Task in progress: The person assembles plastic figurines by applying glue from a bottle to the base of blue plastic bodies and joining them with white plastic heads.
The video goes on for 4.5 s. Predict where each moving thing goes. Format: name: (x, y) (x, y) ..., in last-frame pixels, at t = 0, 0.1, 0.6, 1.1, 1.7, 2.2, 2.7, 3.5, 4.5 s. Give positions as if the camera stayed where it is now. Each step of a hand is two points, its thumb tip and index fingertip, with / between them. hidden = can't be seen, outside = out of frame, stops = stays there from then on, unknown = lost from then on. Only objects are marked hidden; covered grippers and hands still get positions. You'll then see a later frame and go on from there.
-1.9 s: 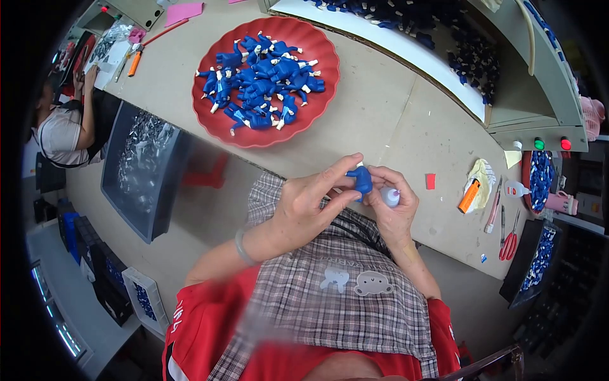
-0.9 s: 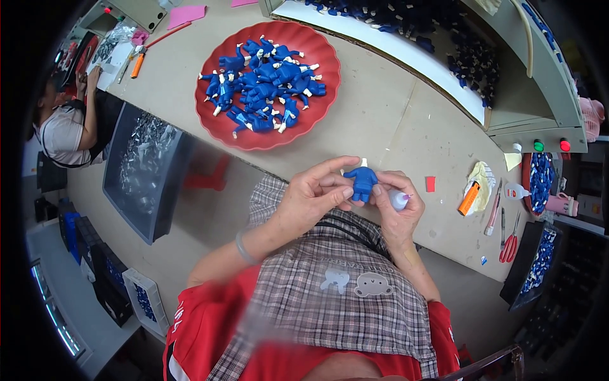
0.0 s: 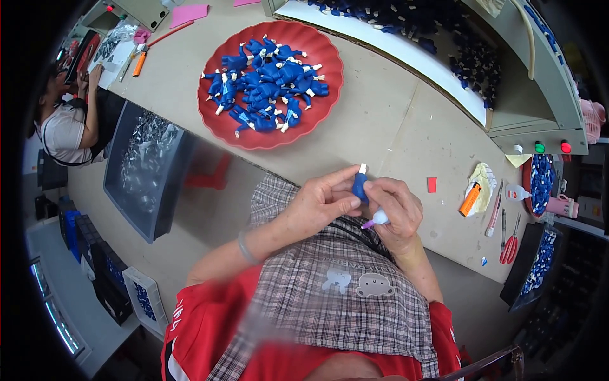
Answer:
blue plastic figurine body: (361, 186) (357, 184) (353, 187) (355, 191) (352, 190) (351, 183) (343, 173) hidden hidden
glue bottle with purple nozzle: (380, 218) (375, 220) (421, 208) (415, 204) (409, 200) (406, 199) (404, 196) (399, 195) (386, 191)
left hand: (354, 196)/(362, 166) (358, 195)/(369, 172) (343, 168)/(371, 172) (342, 182)/(368, 175) (337, 180)/(365, 175) (343, 172)/(366, 167) (344, 167)/(358, 153) (284, 73)/(284, 62) (419, 64)/(430, 57)
right hand: (373, 197)/(373, 182) (365, 199)/(365, 184) (402, 189)/(405, 182) (398, 187)/(399, 181) (391, 186)/(392, 179) (388, 185)/(390, 179) (385, 185)/(387, 180) (385, 184)/(386, 178) (374, 186)/(377, 177)

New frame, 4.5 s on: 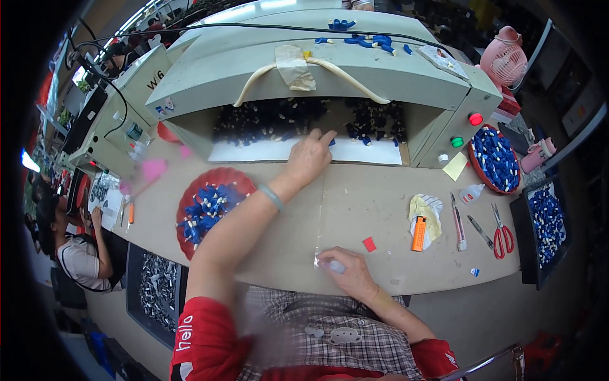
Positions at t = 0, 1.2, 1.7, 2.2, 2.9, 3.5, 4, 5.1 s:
blue plastic figurine body: (331, 142) (313, 271) (315, 274) (315, 275) (316, 276) (312, 272) (316, 271) (309, 267)
glue bottle with purple nozzle: (335, 266) (370, 258) (361, 268) (358, 269) (358, 270) (353, 272) (354, 268) (365, 239)
left hand: (322, 149)/(329, 136) (303, 269)/(321, 256) (307, 271)/(323, 259) unknown
right hand: (324, 266)/(322, 258) (355, 266)/(374, 242) (360, 272)/(368, 246) (356, 273)/(364, 249) (352, 275)/(364, 254) (344, 279)/(359, 257) (347, 275)/(358, 254) (358, 242)/(367, 226)

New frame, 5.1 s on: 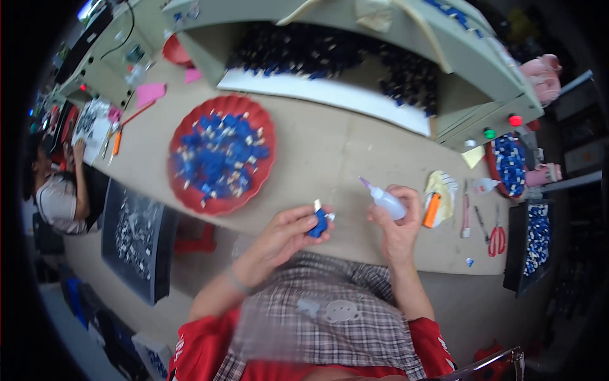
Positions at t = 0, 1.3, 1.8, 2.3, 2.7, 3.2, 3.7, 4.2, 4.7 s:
blue plastic figurine body: (319, 221) (335, 211) (324, 217) (322, 218) (322, 218) (323, 218) (324, 226) stops
glue bottle with purple nozzle: (387, 202) (420, 94) (418, 96) (393, 140) (393, 163) (385, 193) (363, 225) (364, 229) (368, 230)
small blue figurine arm: hidden hidden hidden (378, 152) (378, 165) (360, 192) (340, 211) (338, 221) (341, 221)
left hand: (315, 217)/(329, 209) (330, 206)/(343, 199) (321, 216)/(336, 209) (317, 213)/(334, 206) (316, 214)/(332, 207) (318, 215)/(330, 209) (319, 224)/(332, 215) (318, 224)/(331, 214) (324, 229)/(332, 214)
right hand: (380, 204)/(392, 188) (417, 97)/(416, 87) (412, 97)/(412, 91) (383, 144)/(383, 140) (388, 164)/(382, 157) (367, 196)/(364, 191) (352, 215)/(352, 206) (346, 224)/(345, 214) (347, 223)/(350, 217)

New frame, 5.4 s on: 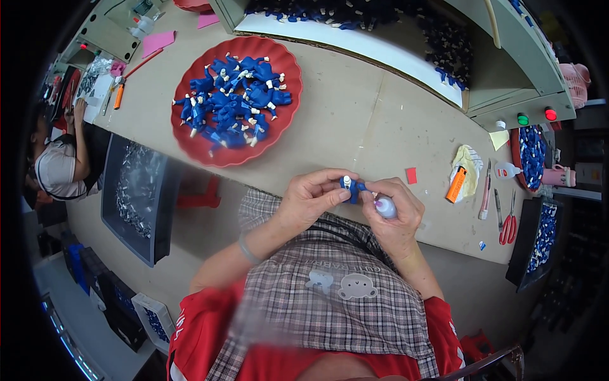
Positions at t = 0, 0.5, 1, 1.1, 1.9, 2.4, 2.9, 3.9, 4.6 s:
blue plastic figurine body: (349, 189) (350, 192) (346, 204) (345, 207) (341, 215) (338, 199) (337, 200) (338, 211) (337, 200)
glue bottle with purple nozzle: (384, 206) (376, 220) (372, 231) (372, 233) (371, 241) (373, 209) (376, 205) (380, 197) (373, 202)
small blue figurine arm: (362, 187) (360, 193) (353, 203) (353, 202) (349, 198) (347, 196) (349, 197) (350, 205) (345, 197)
left hand: (347, 195)/(354, 174) (346, 197)/(356, 180) (341, 204)/(352, 188) (340, 208)/(350, 191) (338, 216)/(348, 201) (336, 205)/(341, 188) (336, 200)/(343, 188) (336, 197)/(347, 207) (334, 206)/(341, 188)
right hand: (364, 194)/(372, 184) (361, 199)/(368, 191) (355, 208)/(362, 203) (352, 211)/(360, 204) (347, 219)/(355, 212) (350, 203)/(355, 191) (352, 206)/(355, 191) (355, 205)/(352, 199) (350, 202)/(351, 195)

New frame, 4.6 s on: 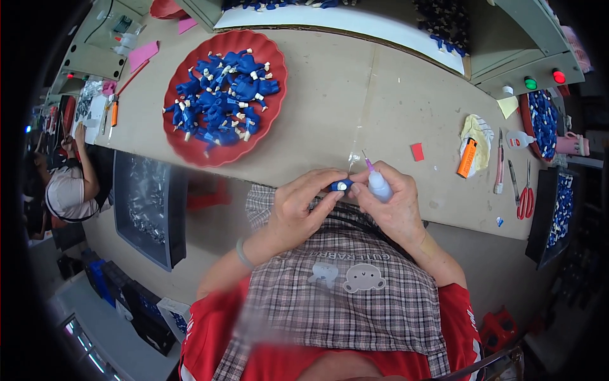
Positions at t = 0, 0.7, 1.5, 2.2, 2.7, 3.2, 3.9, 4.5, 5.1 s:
blue plastic figurine body: (340, 186) (336, 186) (334, 182) (334, 181) (328, 180) (329, 180) (341, 191) (338, 197) (338, 186)
glue bottle with purple nozzle: (379, 185) (369, 186) (367, 180) (391, 175) (389, 176) (387, 177) (391, 176) (391, 176) (396, 177)
left hand: (338, 192)/(342, 173) (333, 191)/(336, 176) (332, 186)/(334, 172) (325, 173)/(343, 168) (312, 167)/(343, 164) (309, 163)/(344, 170) (334, 190)/(352, 166) (337, 205)/(347, 176) (326, 177)/(350, 164)
right hand: (354, 187)/(354, 179) (347, 186)/(346, 183) (345, 181)/(345, 180) (376, 165)/(363, 165) unknown

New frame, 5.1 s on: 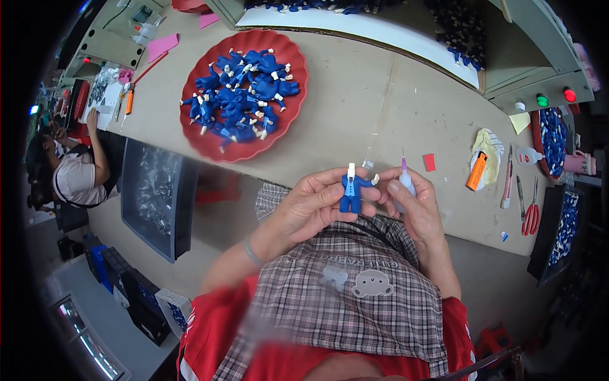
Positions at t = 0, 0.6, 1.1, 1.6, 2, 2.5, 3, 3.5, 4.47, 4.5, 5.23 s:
blue plastic figurine body: (350, 190) (353, 189) (354, 188) (357, 189) (361, 191) stops
glue bottle with purple nozzle: (406, 186) (405, 186) (417, 184) (439, 191) (422, 205) (417, 206) (413, 208) (413, 209) (423, 185) (421, 186) (398, 204)
small blue figurine arm: (367, 184) (367, 179) (365, 175) (364, 174) (366, 177) (365, 177) (366, 177) (367, 178) (370, 179) (371, 180) (376, 192)
left hand: (339, 181)/(363, 170) (342, 181)/(365, 170) (344, 183)/(365, 167) (350, 189)/(363, 167) stops
right hand: (391, 181)/(380, 176) (391, 182)/(381, 173) (410, 184)/(412, 161) (423, 194)/(449, 161) (415, 217)/(439, 177) (404, 216)/(435, 178) (398, 217)/(430, 183) (397, 218)/(429, 184) (404, 185)/(419, 164) (402, 187)/(417, 166) (375, 197)/(379, 185)

